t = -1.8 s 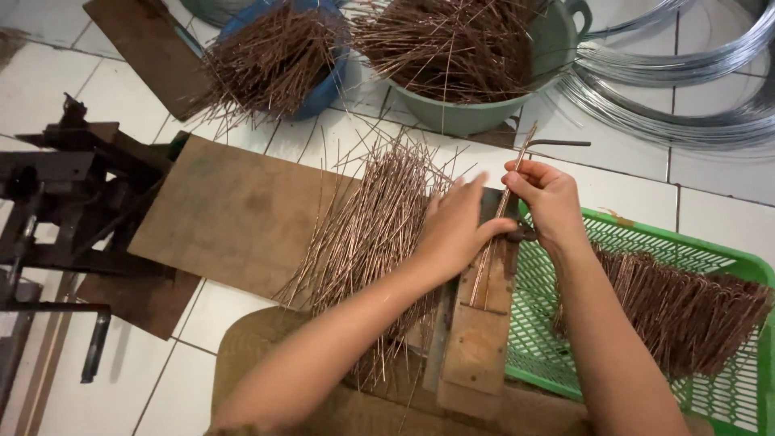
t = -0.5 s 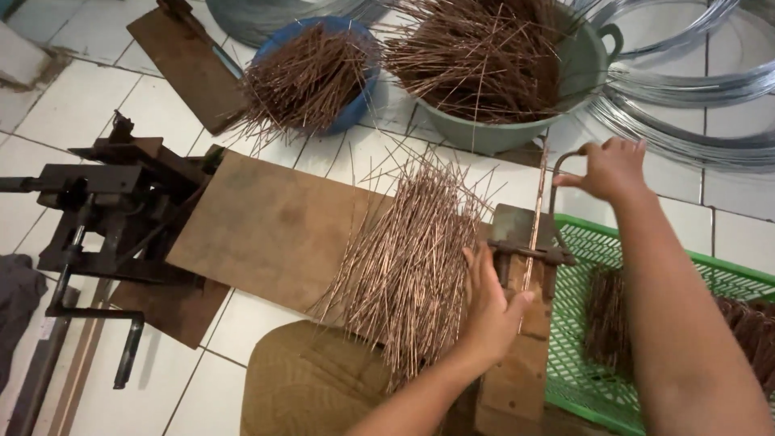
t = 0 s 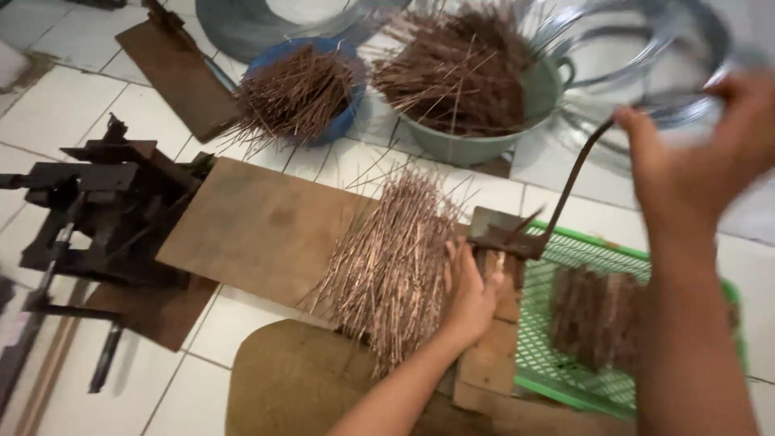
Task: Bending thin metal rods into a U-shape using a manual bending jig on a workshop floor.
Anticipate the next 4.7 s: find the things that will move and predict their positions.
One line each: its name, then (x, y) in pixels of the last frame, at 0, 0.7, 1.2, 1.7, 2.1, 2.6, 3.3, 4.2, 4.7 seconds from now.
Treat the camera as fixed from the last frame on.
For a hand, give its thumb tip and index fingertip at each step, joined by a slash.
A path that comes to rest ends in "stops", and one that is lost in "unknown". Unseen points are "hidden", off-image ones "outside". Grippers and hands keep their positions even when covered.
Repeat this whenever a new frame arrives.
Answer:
bent metal jig lever: (581, 157) (567, 345) (617, 213) (531, 178) (525, 183) stops
small bunch of copper rods: (509, 242) (500, 300) (503, 296) (500, 291) (502, 286) (515, 291) (508, 234) (609, 309) hidden
left hand: (499, 269)/(462, 239) (510, 276)/(469, 239) (514, 277)/(462, 238) (508, 283)/(496, 285) (512, 276)/(500, 290) (527, 284)/(517, 294) (496, 284)/(489, 255) (511, 284)/(484, 248) (382, 246)/(373, 251)
right hand: (618, 111)/(702, 95) outside (674, 313)/(681, 320) (544, 176)/(544, 158) (560, 241)/(558, 236) (513, 335)/(519, 321) (521, 260)/(509, 260) (600, 334)/(602, 342) (602, 326)/(619, 353)

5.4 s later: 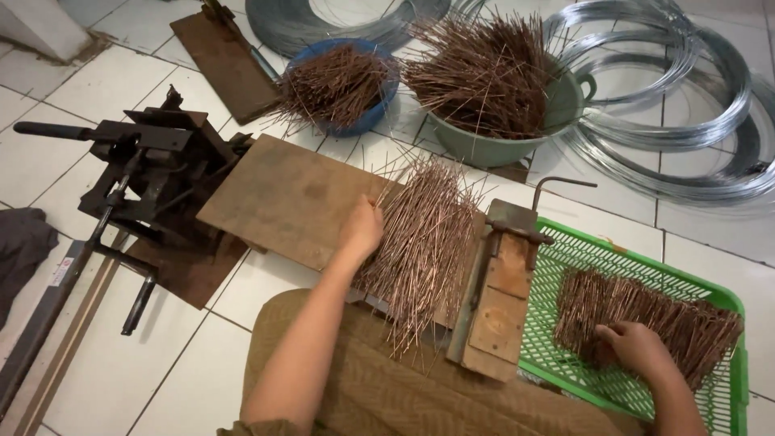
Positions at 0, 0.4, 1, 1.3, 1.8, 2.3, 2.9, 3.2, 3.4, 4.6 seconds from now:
small bunch of copper rods: (380, 200) (380, 202) (516, 194) (505, 222) (486, 247) (492, 260) (501, 270) (522, 292) (567, 267) (596, 133)
left hand: (382, 214)/(375, 211) (388, 193)/(401, 194) (521, 225)/(532, 218) (519, 226)/(520, 216) (502, 250)/(505, 235) (507, 259)/(514, 246) (515, 267)/(521, 253) (533, 275)/(548, 265) (580, 294)/(603, 266) (600, 155)/(603, 147)
right hand: (596, 327)/(607, 335) (595, 325)/(601, 330) (597, 312)/(595, 309) (581, 291)/(554, 282) (534, 314)/(519, 304) (529, 322)/(518, 324) (529, 332)/(515, 325) (548, 324)/(513, 328) (542, 336)/(536, 337) (541, 184)/(544, 192)

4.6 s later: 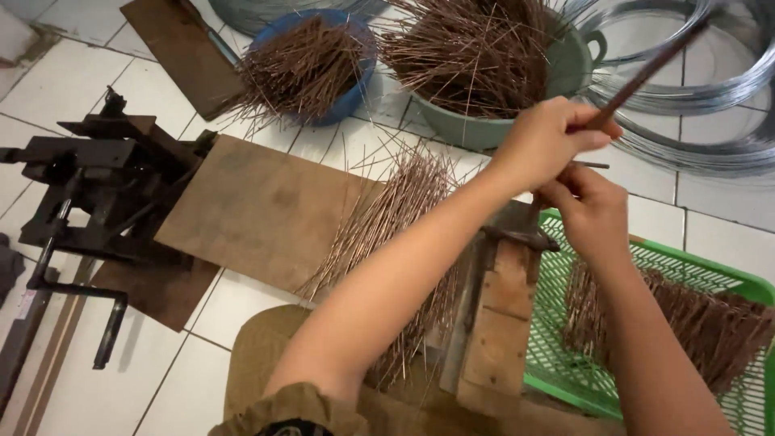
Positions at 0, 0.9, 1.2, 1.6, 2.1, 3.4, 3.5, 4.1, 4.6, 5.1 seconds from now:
bent metal jig lever: (584, 165) (584, 165) (584, 165) (584, 165) (584, 165) (587, 128) (593, 120) (583, 364) (568, 351) (598, 120)
small bunch of copper rods: (605, 115) (530, 194) (519, 209) (517, 222) (515, 223) (527, 216) (526, 217) (505, 304) (502, 295) (506, 293)
left hand: (611, 144)/(615, 133) (542, 191)/(537, 183) (532, 206)/(523, 198) (534, 222)/(520, 209) (518, 249)/(480, 202) (512, 273)/(463, 225) (509, 270)/(464, 223) (510, 265)/(480, 234) (511, 269)/(482, 237) (512, 276)/(458, 234)
right hand: (540, 179)/(544, 188) (551, 166)/(541, 187) (521, 175)/(524, 172) (518, 188)/(521, 186) (516, 186)/(518, 180) (588, 106)/(656, 61) (602, 81)/(696, 31) outside outside (651, 62)/(658, 42)

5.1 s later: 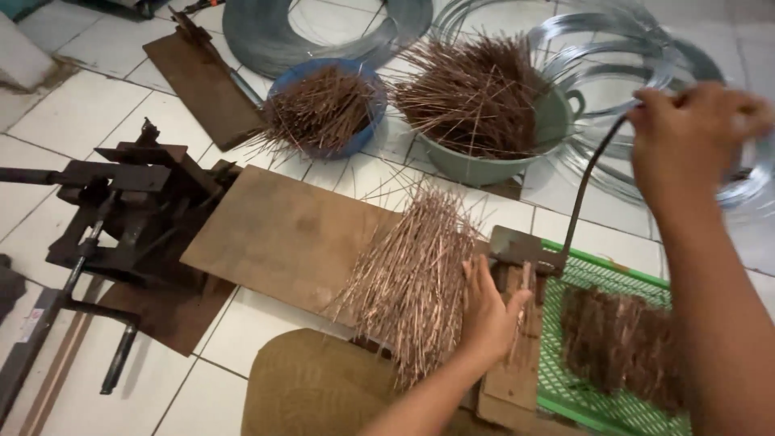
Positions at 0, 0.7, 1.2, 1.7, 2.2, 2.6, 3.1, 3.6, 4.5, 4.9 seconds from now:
bent metal jig lever: (593, 160) (541, 201) stops
small bunch of copper rods: (523, 305) (521, 306) (534, 304) (526, 254) (651, 303) (605, 321) hidden hidden hidden hidden
left hand: (529, 289)/(477, 253) (529, 291)/(513, 268) (542, 296)/(531, 290) (532, 287)/(508, 263) (568, 328)/(543, 271) (584, 347)/(583, 327) (546, 308)/(545, 285) (404, 266)/(396, 266) (398, 255)/(396, 258) (382, 241)/(394, 245)
right hand: (633, 117)/(638, 102) (571, 256)/(563, 277) (533, 334)/(531, 328) (537, 281)/(525, 280) (630, 323)/(629, 324) (584, 344)/(586, 351) (587, 337)/(593, 348) (584, 332)/(600, 356) (585, 335)/(590, 340) (581, 337)/(586, 333)

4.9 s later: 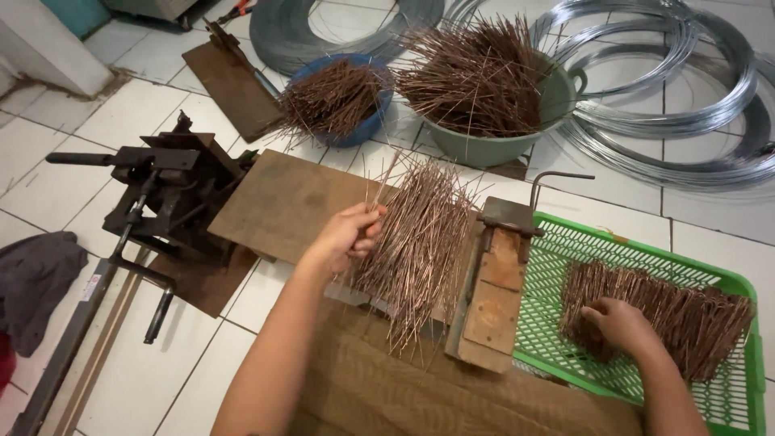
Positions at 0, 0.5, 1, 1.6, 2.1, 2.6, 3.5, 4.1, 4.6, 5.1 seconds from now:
small bunch of copper rods: (374, 208) (464, 203) (482, 242) (476, 249) (480, 263) (562, 199) (565, 121) (529, 181) (522, 209) (517, 218)
left hand: (378, 212)/(389, 215) (487, 228)/(492, 217) (494, 245)/(504, 238) (492, 250)/(496, 233) (493, 260)/(506, 249) (569, 258)/(563, 199) (567, 141)/(571, 132) (546, 166)/(544, 164) (536, 200)/(529, 195) (530, 213)/(523, 204)
right hand: (582, 311)/(590, 309) (582, 310)/(590, 308) (566, 292)/(555, 283) (510, 320)/(487, 309) (513, 332)/(492, 334) (524, 279)/(519, 291) (526, 185)/(530, 180) (518, 196)/(520, 199) (525, 171)/(528, 170) (519, 184)/(521, 183)

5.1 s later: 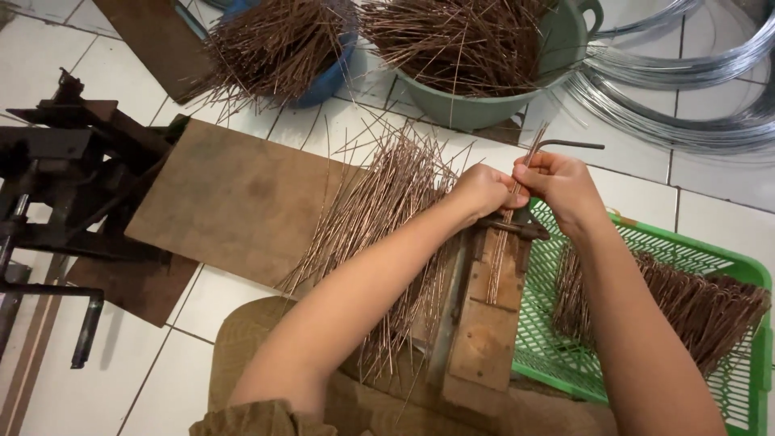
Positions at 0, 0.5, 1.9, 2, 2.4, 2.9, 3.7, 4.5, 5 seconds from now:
bent metal jig lever: (544, 143) (544, 143) (564, 125) (591, 105) (634, 321) (560, 327) (561, 126) (551, 166) (551, 166)
small bunch of copper rods: (511, 208) (511, 205) (515, 211) (520, 203) (505, 265) (496, 292) (499, 274) (504, 284) (517, 282)
left hand: (528, 204)/(519, 190) (521, 213)/(498, 180) (502, 268)/(455, 223) (499, 263)/(456, 221) (493, 252)/(458, 218) (506, 259)/(456, 215) (508, 265)/(451, 216) (522, 272)/(509, 227) (533, 281)/(519, 231)
right hand: (516, 167)/(518, 164) (513, 168)/(516, 161) (565, 82)/(625, 57) (597, 52)/(683, 27) (590, 370)/(636, 433) outside/(531, 405) (579, 76)/(600, 71) (484, 330)/(505, 317) (503, 329)/(515, 326)

